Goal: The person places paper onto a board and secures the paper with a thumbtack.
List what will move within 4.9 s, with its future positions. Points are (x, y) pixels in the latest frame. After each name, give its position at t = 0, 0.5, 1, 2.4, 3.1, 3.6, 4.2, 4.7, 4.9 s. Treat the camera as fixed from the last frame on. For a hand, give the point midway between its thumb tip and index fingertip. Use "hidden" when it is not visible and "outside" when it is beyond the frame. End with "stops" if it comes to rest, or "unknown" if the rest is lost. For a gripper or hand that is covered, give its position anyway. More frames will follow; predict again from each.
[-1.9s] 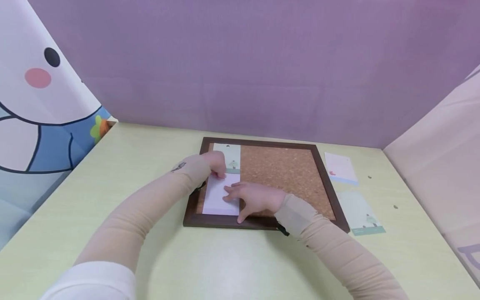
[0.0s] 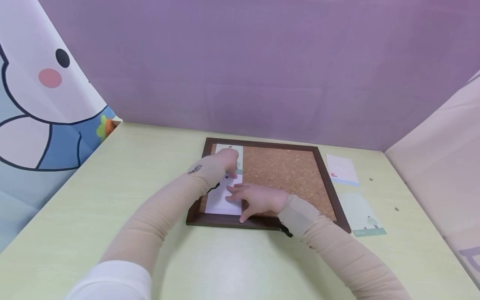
right hand: (233, 210) (234, 210) (244, 206) (300, 180) (337, 166) (339, 167) (344, 170) unknown

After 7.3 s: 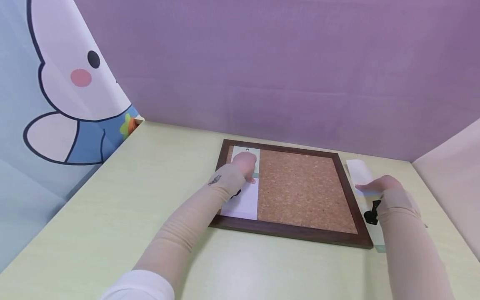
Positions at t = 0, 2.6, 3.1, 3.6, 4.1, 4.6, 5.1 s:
pink note paper with blue border: (361, 176) hidden hidden (358, 164) (340, 158) (318, 157) (303, 157)

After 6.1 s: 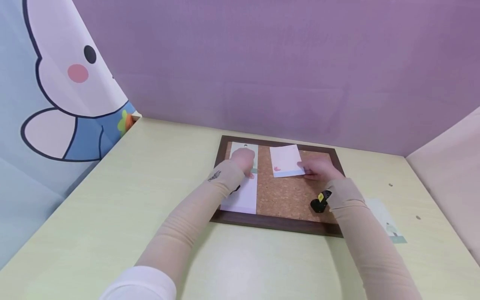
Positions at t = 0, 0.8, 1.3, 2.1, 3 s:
left hand: (250, 170) (251, 169) (250, 170) (251, 171) (267, 177)

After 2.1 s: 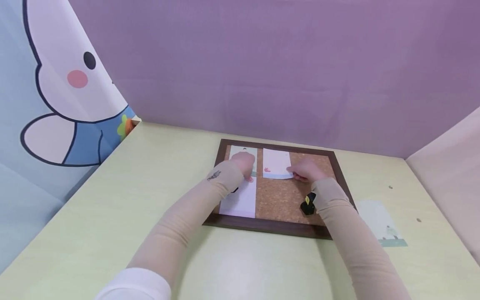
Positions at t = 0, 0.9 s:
left hand: (250, 174) (266, 180)

